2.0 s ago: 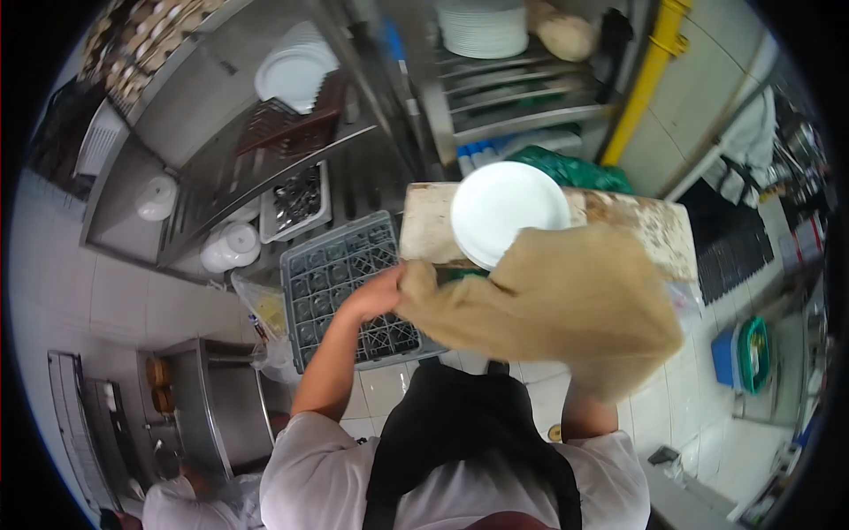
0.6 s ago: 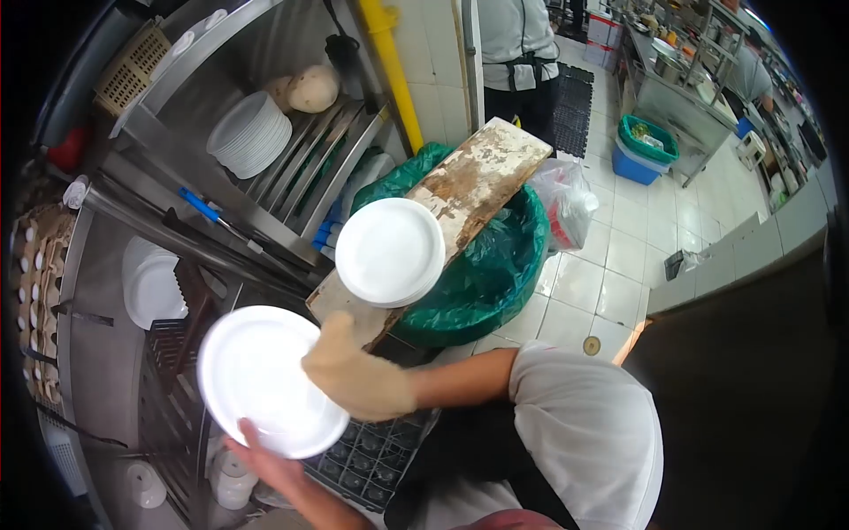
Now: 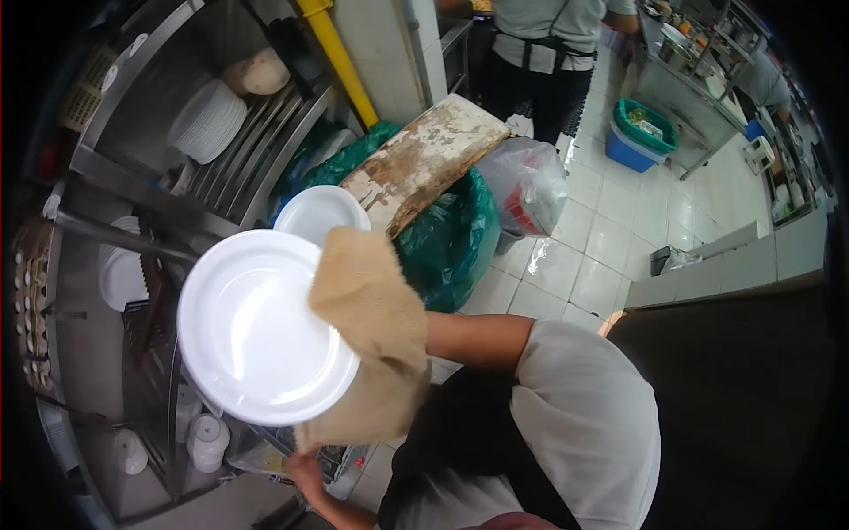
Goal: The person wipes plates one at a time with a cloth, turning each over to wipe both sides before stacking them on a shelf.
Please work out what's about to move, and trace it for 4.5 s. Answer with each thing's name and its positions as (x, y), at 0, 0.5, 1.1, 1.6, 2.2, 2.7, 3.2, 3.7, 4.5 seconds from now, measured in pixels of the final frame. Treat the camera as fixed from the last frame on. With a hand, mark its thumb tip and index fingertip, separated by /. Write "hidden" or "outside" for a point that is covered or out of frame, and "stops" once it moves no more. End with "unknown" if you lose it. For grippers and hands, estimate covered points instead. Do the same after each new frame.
tan cloth: (374, 338) (323, 386) (294, 381) (318, 397) (317, 380) (294, 404) (315, 386) (327, 459) (365, 335)
white plate: (272, 327) (269, 384) (265, 381) (289, 370) (285, 346) (251, 365) (235, 357) (278, 382) (305, 274)
left hand: (312, 449)/(302, 438) (312, 386)/(294, 350) (314, 371)/(280, 346) (308, 393)/(263, 369) (263, 376)/(261, 364) (252, 415)/(242, 407) (262, 407)/(253, 396) (314, 421)/(281, 406) (274, 302)/(280, 289)
right hand: (349, 316)/(347, 291) (330, 384)/(313, 364) (324, 378)/(313, 357) (349, 365)/(349, 354) (326, 317)/(328, 311) (300, 334)/(299, 327) (298, 366)/(294, 350) (309, 359)/(303, 345) (371, 332)/(361, 328)

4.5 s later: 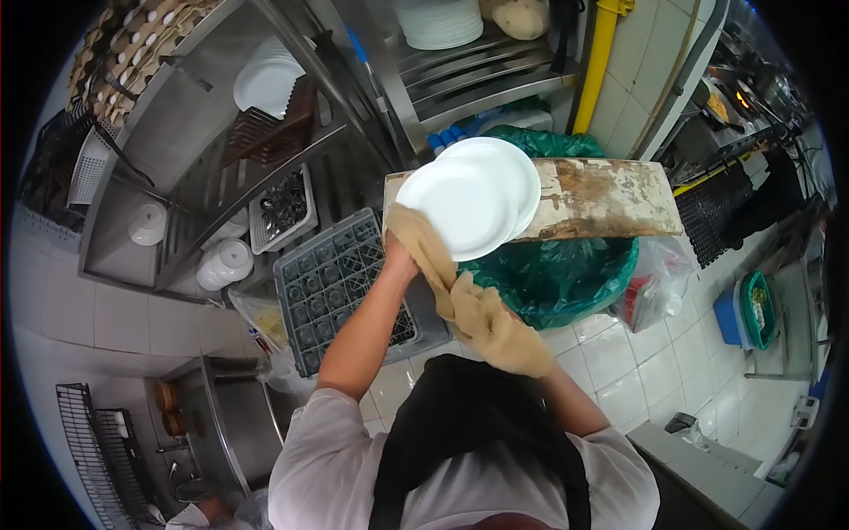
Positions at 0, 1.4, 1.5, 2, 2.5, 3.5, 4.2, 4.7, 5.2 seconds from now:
tan cloth: (471, 302) (370, 249) (370, 243) (367, 300) (354, 335) (367, 356) (384, 323) (396, 317) (389, 312)
white plate: (455, 209) (488, 182) stops
white plate: (269, 86) (232, 88) (220, 114) (299, 259) (360, 251) (332, 303) (350, 267) (345, 259) (342, 262)
left hand: (407, 209)/(419, 203) (210, 101)/(207, 93) (188, 128)/(183, 124) (296, 292)/(322, 271) (254, 349)/(222, 340) (354, 356)/(331, 318) (324, 315)/(324, 303) (311, 312)/(317, 302) (313, 319)/(307, 297)
right hand: (488, 307)/(485, 299) (357, 251)/(361, 237) (355, 244)/(357, 229) (327, 302)/(329, 277) (396, 295)/(398, 275) (352, 339)/(352, 325) (427, 282)/(406, 273) (385, 286)/(388, 260) (369, 284)/(375, 270)

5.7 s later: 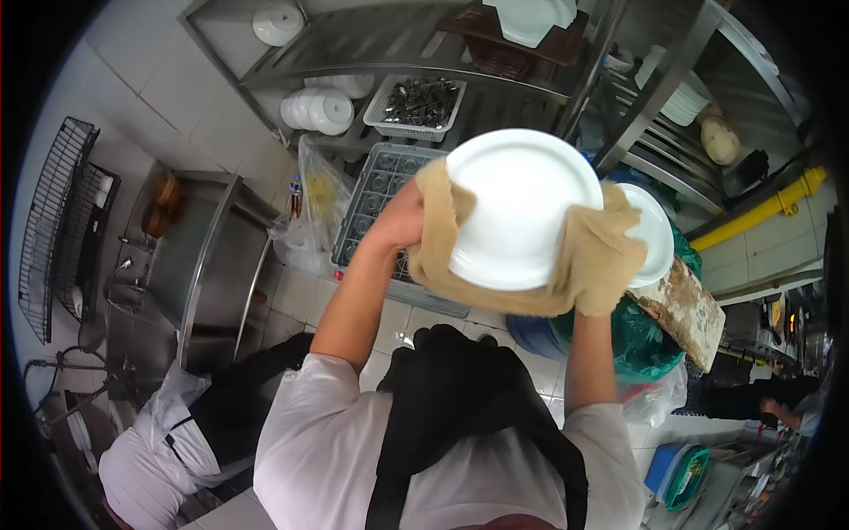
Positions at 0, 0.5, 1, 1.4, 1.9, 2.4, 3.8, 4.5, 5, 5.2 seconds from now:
tan cloth: (564, 272) (574, 274) (543, 276) (482, 232) (544, 305) (568, 317) (575, 231) (562, 254) (556, 284) (537, 285)
white plate: (519, 209) (532, 197) (539, 180) (518, 237) (548, 231) (613, 230) (637, 236) stops
white plate: (527, 19) (527, 19) (527, 19) (527, 19) (527, 19) (527, 19) (532, 10) (468, 192) (500, 210) (485, 226)
left hand: (467, 208)/(469, 182) (475, 199)/(462, 169) (500, 231)/(474, 202) (533, 269)/(525, 212) (510, 277)/(513, 246) (595, 207)/(597, 204) outside (465, 178)/(466, 171) (352, 253)/(351, 231) (370, 173)/(356, 145)
right hand: (574, 232)/(583, 216) (561, 236)/(578, 228) (544, 258)/(560, 245) (524, 244)/(538, 226) (562, 253)/(587, 240) (572, 325)/(594, 314) (575, 238)/(596, 222) (542, 231)/(542, 234) (559, 275)/(578, 265) (525, 280)/(555, 265)

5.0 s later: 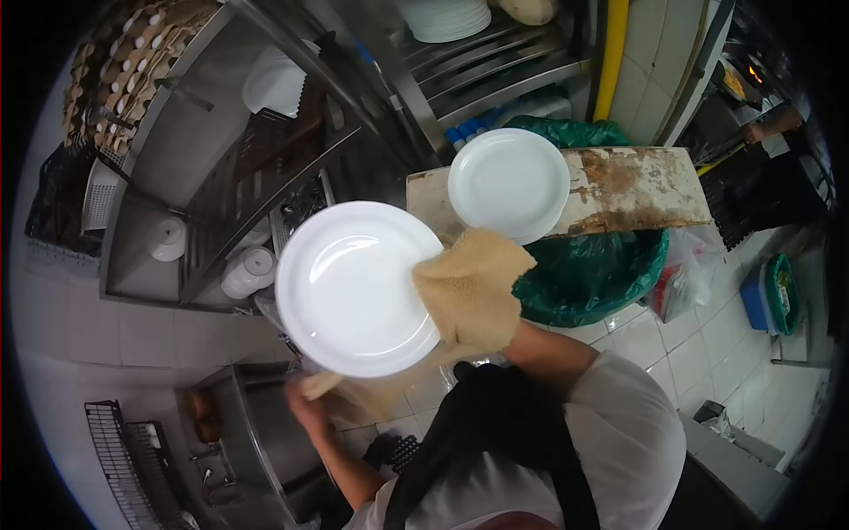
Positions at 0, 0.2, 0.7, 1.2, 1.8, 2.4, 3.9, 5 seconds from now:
tan cloth: (464, 298) (431, 325) (379, 314) (361, 313) (419, 323) (403, 318) (406, 358) (479, 249)
white plate: (362, 289) (362, 311) (360, 290) (392, 286) (381, 254) (354, 277) (388, 278) (508, 179)
left hand: (311, 386)/(300, 372) (265, 341)/(243, 331) (389, 345)/(378, 300) (364, 336)/(342, 298) (355, 315)/(355, 296) (295, 311)/(301, 293) (360, 334)/(353, 314) (387, 276)/(391, 240)
right hand: (427, 313)/(438, 290) (402, 341)/(414, 311) (394, 330)/(394, 308) (430, 328)/(427, 308) (410, 303)/(424, 294) (393, 293)/(386, 277) (418, 304)/(422, 283) (449, 240)/(452, 224)

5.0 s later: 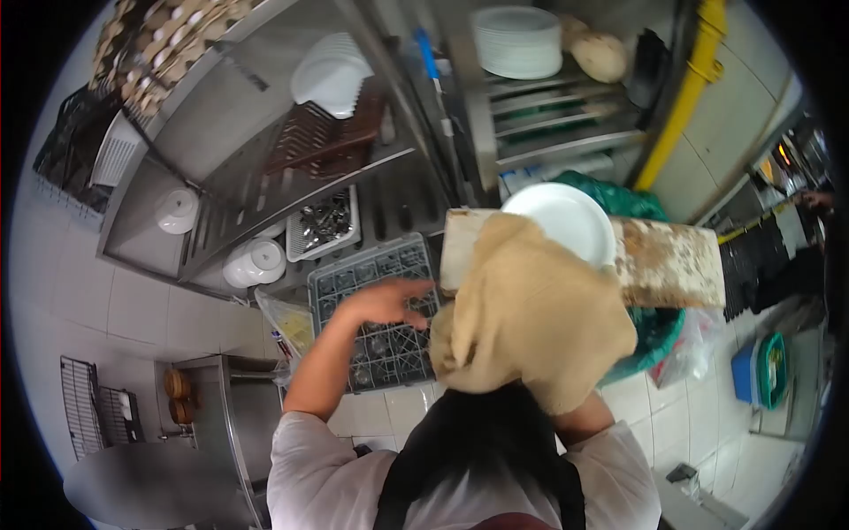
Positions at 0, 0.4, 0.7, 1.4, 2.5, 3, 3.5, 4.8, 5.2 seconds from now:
tan cloth: (531, 315) (416, 315) (421, 310) (439, 311) (456, 362) (400, 367) (404, 366) (433, 360) (388, 434)
white plate: (328, 83) (332, 83) (340, 84) (354, 266) (415, 345) (418, 332) (393, 359) (366, 292) (360, 356)
left hand: (422, 317)/(430, 279) (313, 71)/(305, 59) (323, 62)/(322, 50) (286, 266)/(281, 256) (403, 375)/(431, 336) (395, 351)/(386, 304) (373, 345)/(395, 306) (334, 343)/(334, 330) (268, 368)/(274, 322)
right hand: (503, 300)/(510, 285) (394, 309)/(397, 292) (399, 304)/(406, 287) (409, 303)/(419, 281) (447, 399)/(456, 367) (450, 373)/(457, 352) (462, 325)/(444, 331) (460, 327)/(434, 311) (409, 322)/(413, 311)

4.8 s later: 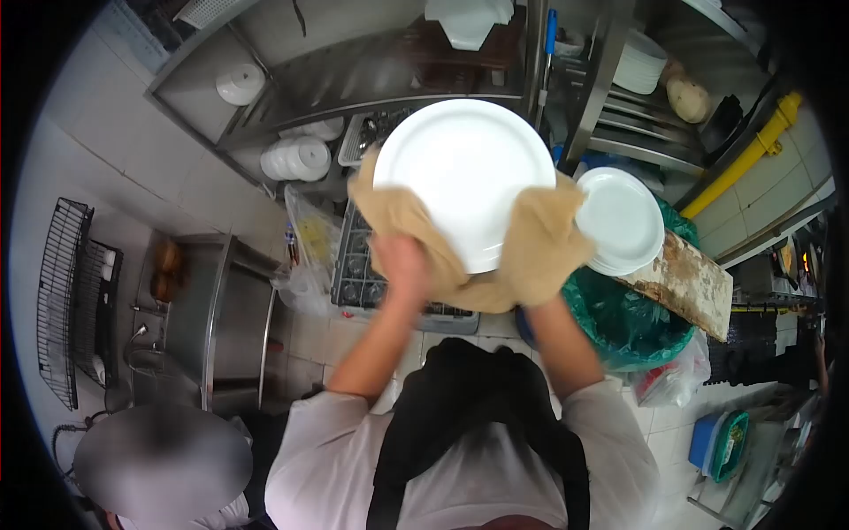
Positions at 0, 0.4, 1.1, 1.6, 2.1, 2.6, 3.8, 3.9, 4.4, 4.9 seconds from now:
tan cloth: (511, 265) (451, 325) (487, 253) (544, 299) (564, 294) (540, 232) (527, 207) (531, 227) (561, 292) (467, 286)
white plate: (464, 184) (448, 235) (532, 273) (557, 231) (621, 215) stops
white plate: (466, 21) (466, 21) (466, 21) (466, 21) (466, 21) (466, 21) (448, 170) (449, 189) (502, 222) (441, 251)
left hand: (410, 223)/(412, 212) (412, 173)/(428, 140) (502, 231)/(499, 218) (517, 220)/(521, 216) (560, 204)/(558, 207) (484, 72)/(479, 59) (397, 121)/(394, 121) (396, 165)/(402, 161) (348, 307)/(354, 288) (468, 271)/(478, 218)
right hand: (549, 240)/(533, 216) (487, 229)/(492, 223) (486, 251)/(486, 252) (547, 310)/(558, 290) (551, 350)/(554, 334) (510, 229)/(524, 205) (491, 203)/(511, 161) (489, 218)/(510, 176) (549, 267)/(567, 228) (490, 286)/(491, 245)

